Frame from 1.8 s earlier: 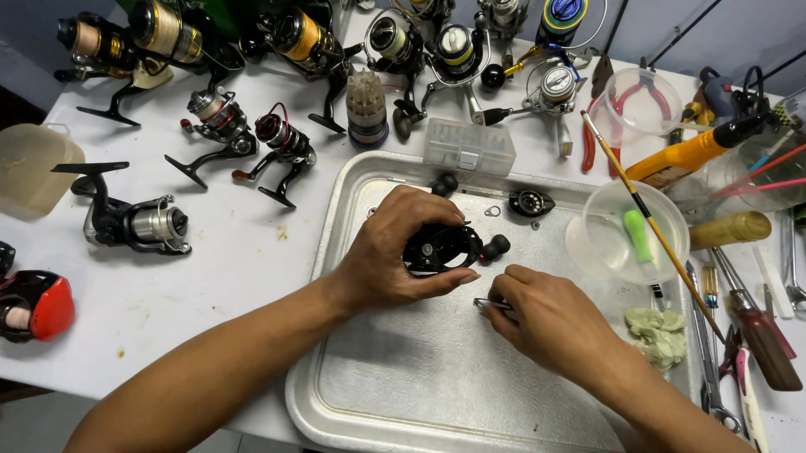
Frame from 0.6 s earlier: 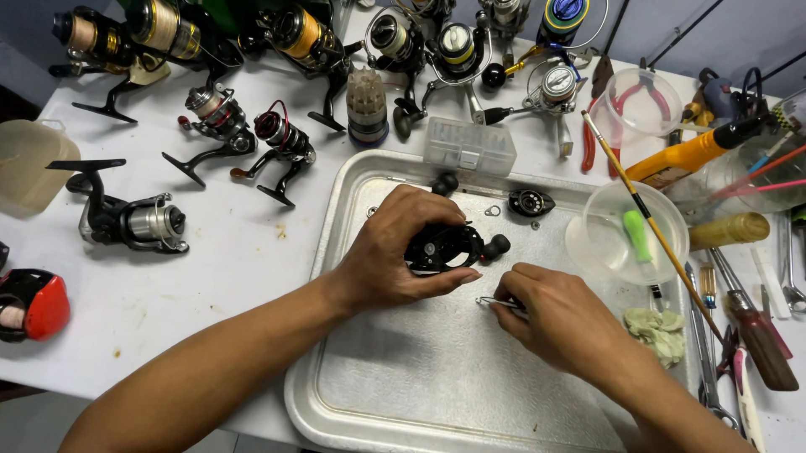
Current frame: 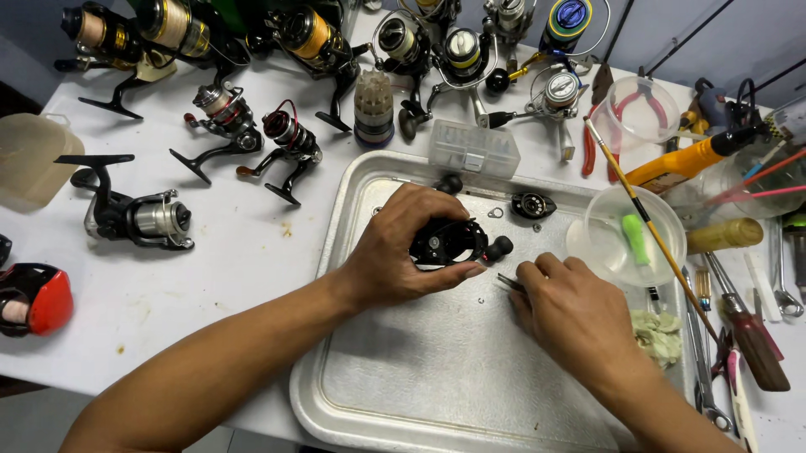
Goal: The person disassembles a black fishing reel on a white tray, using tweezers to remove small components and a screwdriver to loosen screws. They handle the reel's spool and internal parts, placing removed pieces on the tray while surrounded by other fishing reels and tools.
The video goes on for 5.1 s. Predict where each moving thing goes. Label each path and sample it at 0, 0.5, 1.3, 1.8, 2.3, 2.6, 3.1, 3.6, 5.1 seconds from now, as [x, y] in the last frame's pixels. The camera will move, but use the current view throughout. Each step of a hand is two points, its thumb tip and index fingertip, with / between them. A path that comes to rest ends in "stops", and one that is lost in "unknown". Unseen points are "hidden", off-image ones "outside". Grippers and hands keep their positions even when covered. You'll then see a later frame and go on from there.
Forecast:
black baitcasting reel body: [447, 242] [442, 232] [425, 209] [396, 179] [393, 178] [395, 182] [394, 182] [421, 218] [457, 277]
left hand: [480, 268]/[463, 219] [475, 256]/[459, 207] [454, 227]/[437, 183] [421, 189]/[404, 153] [420, 192]/[399, 152] [422, 194]/[401, 155] [421, 195]/[398, 155] [452, 253]/[434, 186] [485, 332]/[472, 261]
right hand: [511, 296]/[530, 287] [494, 308]/[488, 297] [521, 324]/[490, 307] [449, 329]/[421, 302] [402, 279]/[386, 262] [406, 290]/[391, 277] [396, 291]/[384, 282] [466, 273]/[456, 259] [472, 296]/[471, 276]

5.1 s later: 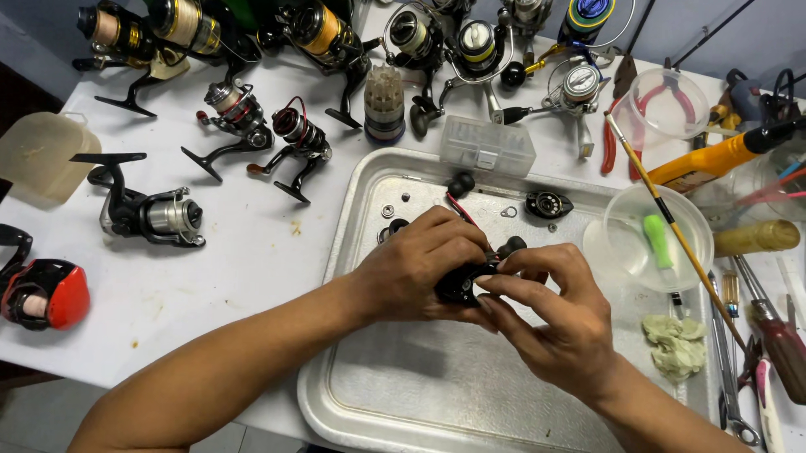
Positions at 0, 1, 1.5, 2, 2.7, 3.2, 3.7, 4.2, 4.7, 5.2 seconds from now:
black baitcasting reel body: [466, 279] [466, 276] [465, 276] [465, 276] [466, 275] [469, 278] [466, 268] [467, 269] [464, 268] [461, 256]
left hand: [494, 336]/[481, 262] [497, 301]/[474, 257] [497, 303]/[474, 256] [498, 303]/[474, 255] [495, 300]/[473, 255] [499, 312]/[480, 259] [489, 299]/[474, 248] [498, 299]/[472, 259] [498, 297]/[472, 255] [488, 307]/[462, 240]
right hand: [481, 298]/[480, 278] [483, 284]/[483, 279] [482, 284]/[480, 276] [484, 286]/[481, 278] [482, 285]/[481, 279] [480, 286]/[493, 255] [480, 293]/[481, 271] [478, 286]/[479, 289] [477, 288]/[478, 289] [501, 281]/[504, 275]

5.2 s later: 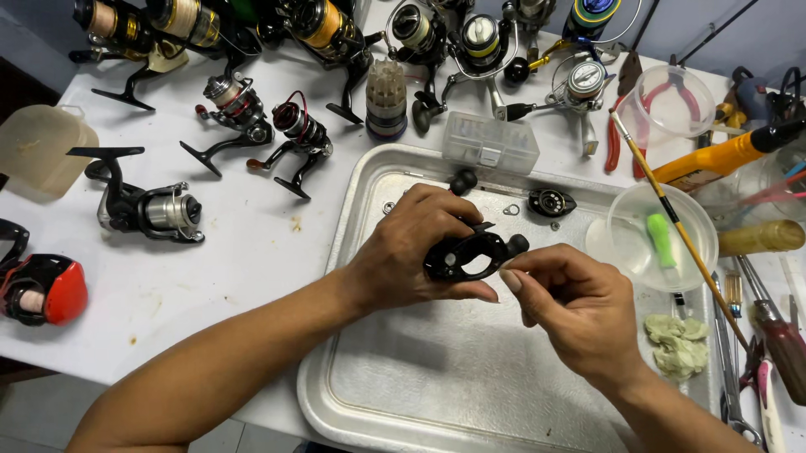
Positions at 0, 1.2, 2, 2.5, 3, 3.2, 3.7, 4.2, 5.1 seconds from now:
black baitcasting reel body: [465, 254] [388, 157] [508, 256] [503, 274] [501, 276] [501, 276] [501, 282] [498, 272] [500, 279]
left hand: [492, 306]/[466, 238] [412, 172]/[387, 148] [497, 262]/[519, 237] [508, 326]/[524, 254] [508, 333]/[522, 262] [511, 335]/[522, 261] [517, 343]/[518, 245] [508, 327]/[513, 229] [502, 349]/[523, 216]
right hand: [505, 279]/[508, 273] [398, 274]/[395, 272] [512, 296]/[535, 236] [521, 296]/[539, 251] [526, 295]/[536, 251] [524, 292]/[538, 252] [509, 300]/[532, 258] [522, 294]/[535, 254] [538, 309]/[550, 282]

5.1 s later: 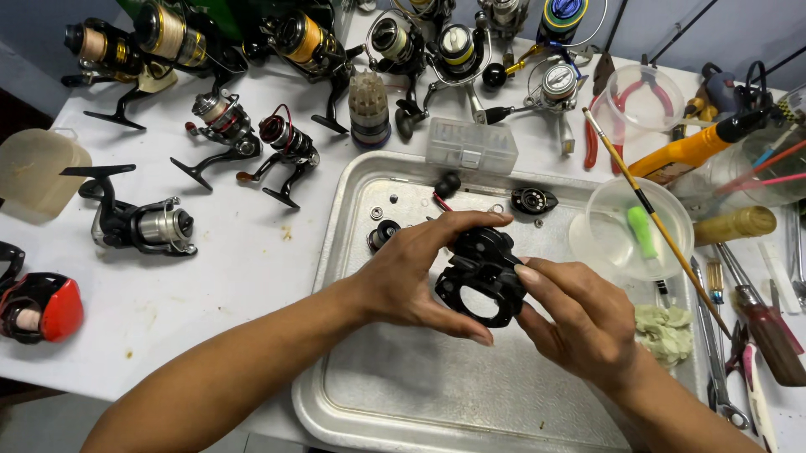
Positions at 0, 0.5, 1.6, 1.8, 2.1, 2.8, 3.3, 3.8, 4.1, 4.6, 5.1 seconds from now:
black baitcasting reel body: [481, 277] [477, 273] [497, 328] [499, 319] [499, 312] [502, 317] [504, 311] [503, 298] [506, 290] [500, 284] [496, 285]
left hand: [486, 344]/[498, 215] [477, 324]/[491, 243] [469, 382]/[497, 333] [472, 371]/[491, 328] [474, 365]/[499, 318] [470, 366]/[513, 317] [474, 365]/[502, 321] [475, 342]/[522, 294] [478, 329]/[515, 296] [470, 309]/[509, 297] [482, 319]/[508, 280]
right hand: [520, 304]/[529, 277] [492, 313]/[516, 261] [501, 329]/[499, 280] [503, 318]/[503, 282] [509, 309]/[504, 271] [508, 314]/[505, 275] [511, 307]/[508, 278] [536, 278]/[529, 274] [533, 300]/[534, 280] [532, 309]/[549, 252] [489, 332]/[535, 264]

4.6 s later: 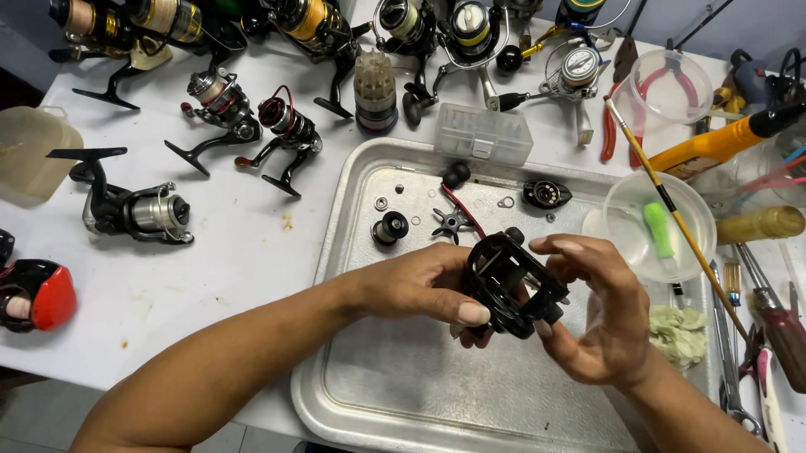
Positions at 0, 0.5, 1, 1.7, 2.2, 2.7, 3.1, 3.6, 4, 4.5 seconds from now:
black baitcasting reel body: [513, 286] [508, 285] [504, 305] [504, 301] [503, 284] [499, 254] [496, 243] [505, 247] [515, 248] [495, 263]
left hand: [482, 314]/[522, 299] [495, 323]/[520, 280] [491, 344]/[507, 314] [489, 351]/[508, 296] [494, 331]/[504, 263] [499, 305]/[509, 215] [493, 266]/[492, 199] [483, 242]/[503, 204] [518, 298]/[505, 202] [503, 331]/[508, 212]
right hand: [545, 312]/[567, 253] [498, 334]/[550, 265] [482, 357]/[545, 283] [489, 344]/[551, 293] [494, 323]/[547, 270] [523, 316]/[547, 225] [535, 280]/[532, 222] [534, 280]/[534, 222] [553, 257]/[515, 234] [534, 266]/[482, 248]

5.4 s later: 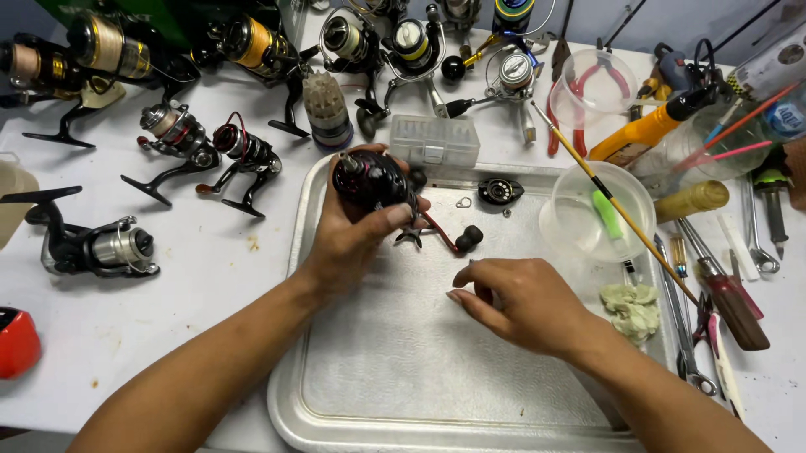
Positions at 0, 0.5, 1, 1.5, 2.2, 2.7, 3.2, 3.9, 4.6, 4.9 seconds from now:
black baitcasting reel body: [374, 187] [362, 181] [416, 228] [425, 240] [426, 253] [430, 251] [433, 256] [441, 260] stops
green-handled screwdriver: [612, 225] [612, 225] [612, 225] [610, 214] [788, 171] [568, 240] [484, 278] [498, 271] [497, 266] [500, 264]
left hand: [408, 218]/[382, 155] [380, 200]/[374, 144] [440, 271]/[437, 194] [445, 288]/[446, 203] [442, 313]/[453, 218] [459, 306]/[451, 217] [463, 305]/[455, 220] [469, 301]/[462, 223] [465, 292]/[458, 216] [465, 290]/[456, 213]
right hand: [454, 299]/[461, 291] [602, 214]/[599, 201] [700, 218]/[686, 200] [638, 235]/[624, 230] [747, 183]/[766, 177] [551, 251]/[539, 244] [467, 266]/[478, 263] [477, 271]/[487, 277] [477, 270]/[479, 270] [476, 269]/[475, 264]

